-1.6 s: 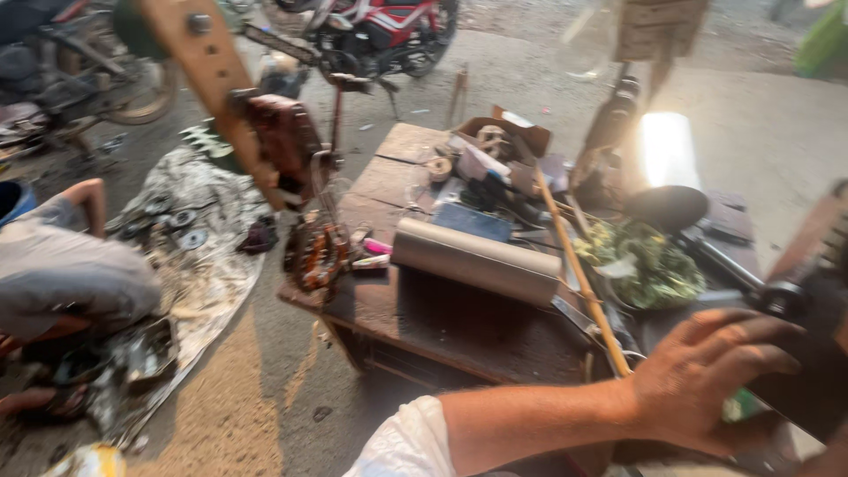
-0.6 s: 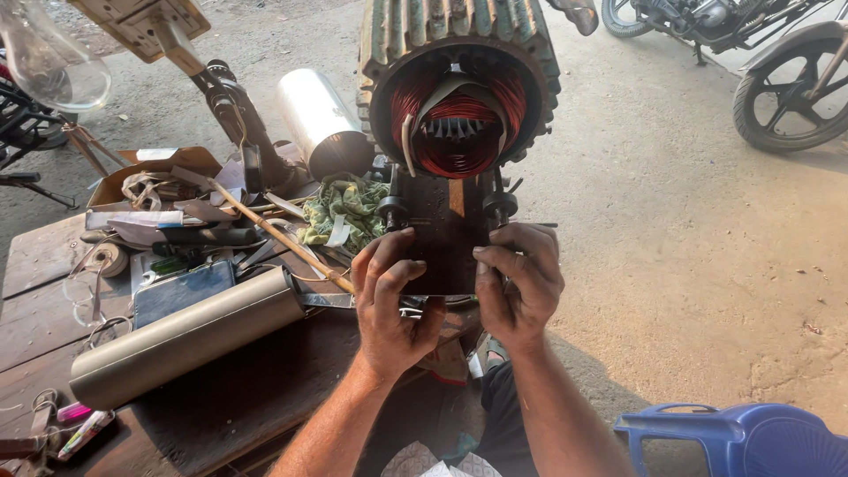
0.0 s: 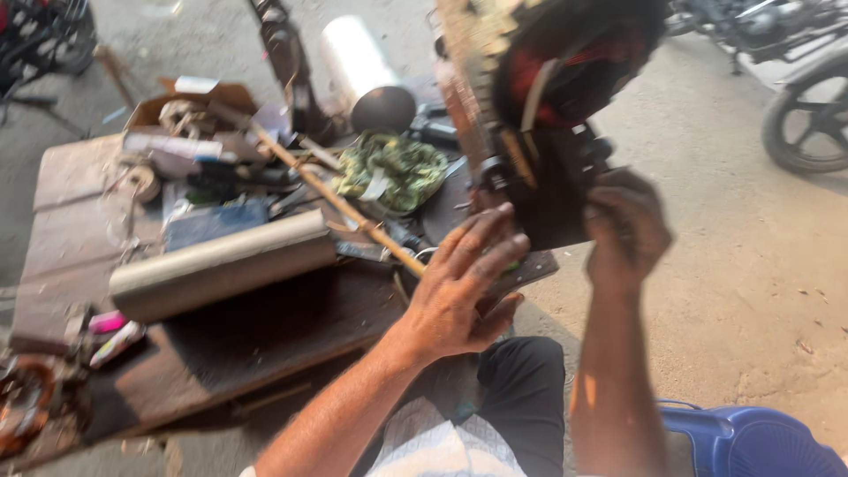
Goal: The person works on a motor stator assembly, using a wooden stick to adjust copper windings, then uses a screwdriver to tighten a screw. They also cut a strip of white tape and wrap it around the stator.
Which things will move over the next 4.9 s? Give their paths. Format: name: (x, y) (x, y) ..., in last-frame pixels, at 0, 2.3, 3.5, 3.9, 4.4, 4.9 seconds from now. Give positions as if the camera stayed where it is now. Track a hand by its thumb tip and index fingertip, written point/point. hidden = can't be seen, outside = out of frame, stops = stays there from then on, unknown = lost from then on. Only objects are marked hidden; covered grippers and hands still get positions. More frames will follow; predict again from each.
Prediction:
rusty metal swivel stand: (537, 186) hidden (481, 132) stops
roll of white cloth tape: (140, 183) (165, 187) (256, 317) (267, 335) (165, 447) (159, 442)
left hand: (508, 302)/(513, 247) (162, 193)/(152, 184) (281, 319)/(229, 304) (286, 331)/(234, 320) (136, 439)/(134, 442) (106, 421)/(105, 428)

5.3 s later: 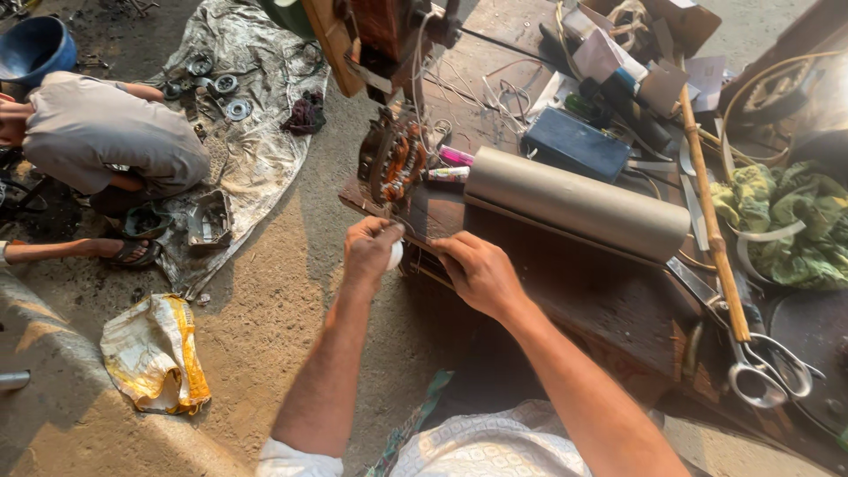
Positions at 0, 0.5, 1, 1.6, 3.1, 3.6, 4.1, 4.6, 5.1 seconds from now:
roll of white cloth tape: (394, 254) (401, 265) (415, 306) (441, 382) hidden outside outside outside outside
twisted copper wire needle: hidden (365, 213) (393, 222) (469, 346) hidden outside outside outside outside
left hand: (400, 229)/(399, 231) (411, 242)/(409, 243) (371, 220)/(370, 209) (450, 344)/(456, 341) (570, 438)/(557, 441) outside outside (765, 437)/(770, 436) (781, 462)/(788, 457)
right hand: (444, 257)/(436, 242) (405, 217)/(416, 216) (414, 227)/(429, 214) (486, 336)/(487, 325) outside outside outside outside outside

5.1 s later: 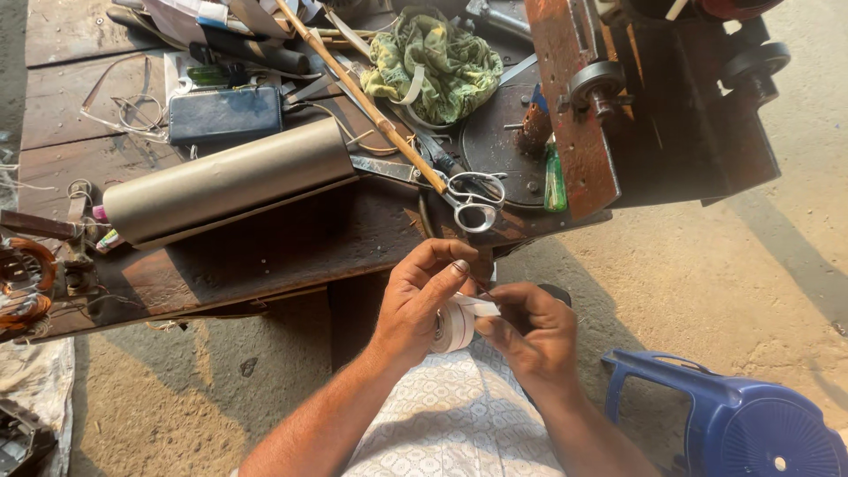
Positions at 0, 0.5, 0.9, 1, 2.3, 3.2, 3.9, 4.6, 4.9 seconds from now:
roll of white cloth tape: (450, 326) (448, 319) (344, 227) (326, 218) (349, 167) stops
twisted copper wire needle: (482, 291) (506, 273) (771, 294) outside (564, 300) (554, 282) (557, 291) (550, 302) (548, 303)
left hand: (459, 269)/(472, 257) (442, 323)/(448, 270) (342, 236)/(335, 193) (329, 225)/(325, 188) (545, 303)/(565, 291) (542, 305)/(554, 273) (533, 294)/(539, 282) (528, 296)/(531, 286) (528, 300)/(533, 292)
right hand: (486, 325)/(489, 302) (519, 305)/(519, 290) (752, 297)/(731, 322) (794, 313)/(770, 351) (567, 318)/(575, 301) (551, 303)/(562, 285) (554, 311)/(569, 298) (579, 331)/(560, 316) (572, 329)/(563, 312)

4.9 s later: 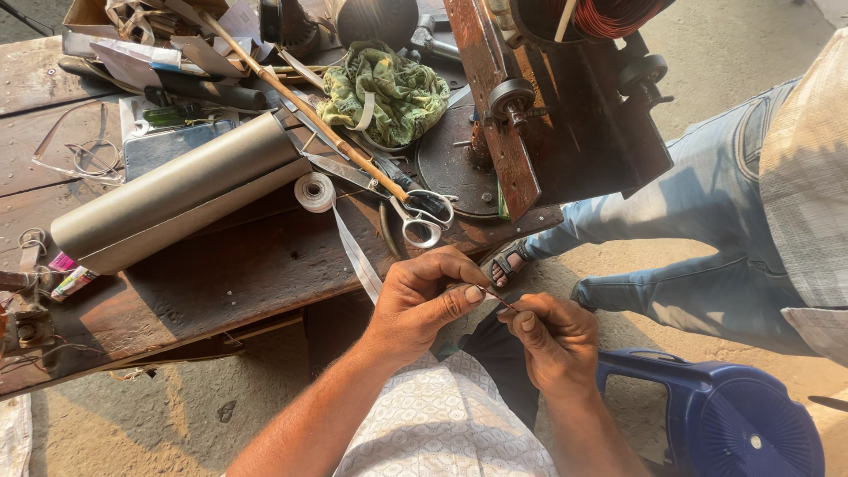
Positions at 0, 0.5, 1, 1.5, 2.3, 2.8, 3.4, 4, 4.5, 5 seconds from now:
twisted copper wire needle: (500, 298) (494, 300) (488, 301) (487, 301) (466, 292) (396, 324) (298, 266) (336, 232) (351, 255) (337, 350)
metal pliers: (388, 229) (388, 229) (388, 229) (388, 229) (388, 229) (388, 229) (388, 229) (362, 210) (402, 303) (390, 307)
large silver-handled scissors: (400, 204) (400, 204) (400, 204) (400, 204) (400, 204) (400, 204) (369, 197) (391, 189) stops
left hand: (476, 295)/(481, 289) (474, 302)/(481, 289) (425, 288)/(424, 281) (323, 262)/(321, 229) (327, 288)/(342, 272) (386, 320)/(398, 313) (297, 244)/(311, 250) (329, 245)/(329, 233) (346, 265)/(354, 269) (356, 277)/(368, 280)
right hand: (527, 322)/(518, 307) (523, 323)/(513, 306) (510, 322)/(505, 318) (508, 321)/(506, 316) (485, 312)/(483, 309) (396, 337)/(400, 328) (392, 231)/(395, 198) (370, 251)/(387, 229) (418, 335)/(401, 318) (397, 339)/(384, 321)

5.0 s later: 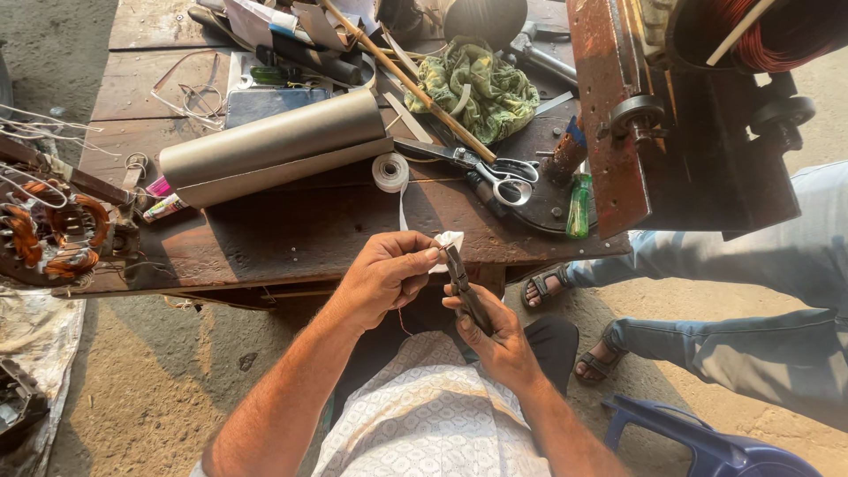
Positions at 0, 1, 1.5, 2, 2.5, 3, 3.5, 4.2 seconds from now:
roll of white cloth tape: (390, 171) (390, 171) (390, 171) (390, 171) (390, 171) (390, 171) (406, 194) (380, 201)
twisted copper wire needle: (403, 318) (395, 250) (403, 247) (411, 244) (421, 240) (449, 276) (481, 278) hidden
metal pliers: (465, 289) (488, 262) (495, 235) stops
left hand: (436, 253)/(444, 260) (399, 260)/(399, 266) (429, 295)/(427, 287) (405, 259)/(406, 253) (374, 231)/(391, 225) (413, 276)/(424, 276) (416, 218)/(401, 190) (403, 220)/(373, 199)
right hand: (457, 322)/(445, 304) (486, 290)/(500, 276) (434, 286)/(426, 276) (444, 291)/(456, 296) (493, 283)/(498, 294) (488, 287)/(497, 284) (555, 310)/(555, 310) outside

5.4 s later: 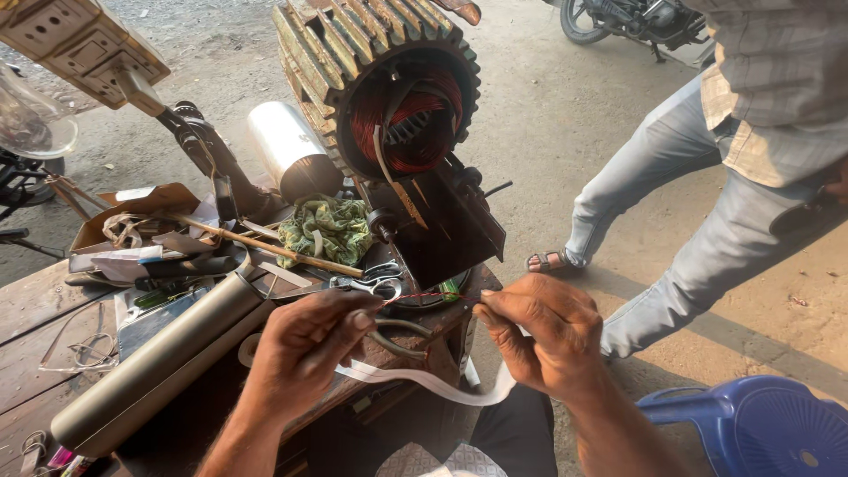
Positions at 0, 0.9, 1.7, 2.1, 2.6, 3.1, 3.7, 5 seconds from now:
finned motor stator with copper windings: (384, 90) (384, 90) (389, 94) (393, 96) (398, 106) (399, 98) (402, 96) (409, 103)
rusty metal swivel stand: (431, 225) (431, 225) (431, 233) (421, 232) (417, 244) (415, 227) (402, 223) (410, 241)
twisted copper wire needle: (431, 294) (431, 267) (470, 164) (458, 171) (443, 178) hidden hidden hidden
left hand: (364, 319)/(380, 302) (391, 268)/(392, 254) (484, 311)/(452, 309) (460, 327)/(425, 318) (444, 310)/(410, 321) (451, 288)/(422, 308) (449, 271)/(419, 295) (369, 200)/(360, 180)
right hand: (481, 309)/(490, 298) (486, 307)/(493, 287) (484, 190)/(496, 188) (466, 198)/(475, 185) (456, 222)/(470, 202) (443, 190)/(434, 154) (433, 152)/(435, 153) (403, 150)/(409, 151)

